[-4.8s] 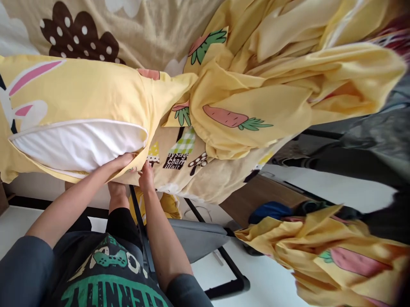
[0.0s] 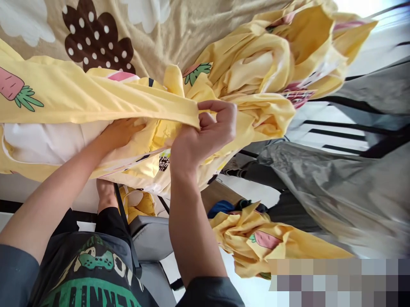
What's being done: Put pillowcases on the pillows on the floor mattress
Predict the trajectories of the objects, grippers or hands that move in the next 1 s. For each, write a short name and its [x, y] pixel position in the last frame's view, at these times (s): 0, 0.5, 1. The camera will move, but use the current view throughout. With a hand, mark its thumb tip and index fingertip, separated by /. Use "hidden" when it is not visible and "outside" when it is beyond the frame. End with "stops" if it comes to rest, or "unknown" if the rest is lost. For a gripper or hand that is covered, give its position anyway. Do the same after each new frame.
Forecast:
pillow in yellow rabbit-and-carrot pillowcase: [83, 115] [88, 113] [86, 127]
right hand: [184, 115]/[194, 113] [168, 126]/[177, 127] [198, 117]/[205, 119]

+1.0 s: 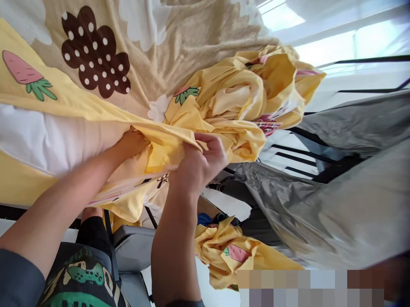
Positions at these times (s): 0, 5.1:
pillow in yellow rabbit-and-carrot pillowcase: [74, 136] [91, 142]
right hand: [182, 141]/[189, 143] [144, 204]/[149, 214]

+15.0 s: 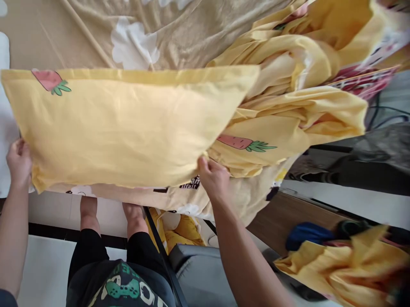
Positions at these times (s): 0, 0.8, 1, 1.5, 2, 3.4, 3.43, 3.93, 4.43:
right hand: [205, 156]/[203, 164] [152, 126]/[163, 114] [149, 131]/[161, 117] [147, 134]/[157, 121] [147, 134]/[157, 121] [118, 164]/[123, 145] [114, 165]/[117, 147] [198, 180]/[212, 170] [165, 103]/[169, 93]

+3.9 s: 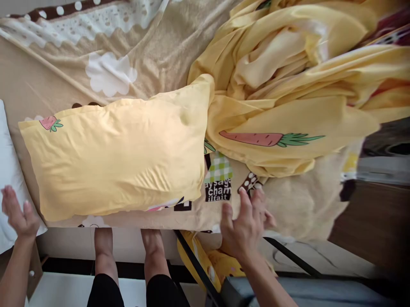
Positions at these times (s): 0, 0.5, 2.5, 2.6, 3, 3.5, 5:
pillow in yellow rabbit-and-carrot pillowcase: [122, 155] [114, 158] hidden hidden hidden hidden outside
left hand: [32, 200]/[14, 187] [72, 137]/[65, 126] unknown
right hand: [217, 201]/[232, 185] [152, 122]/[154, 111] unknown

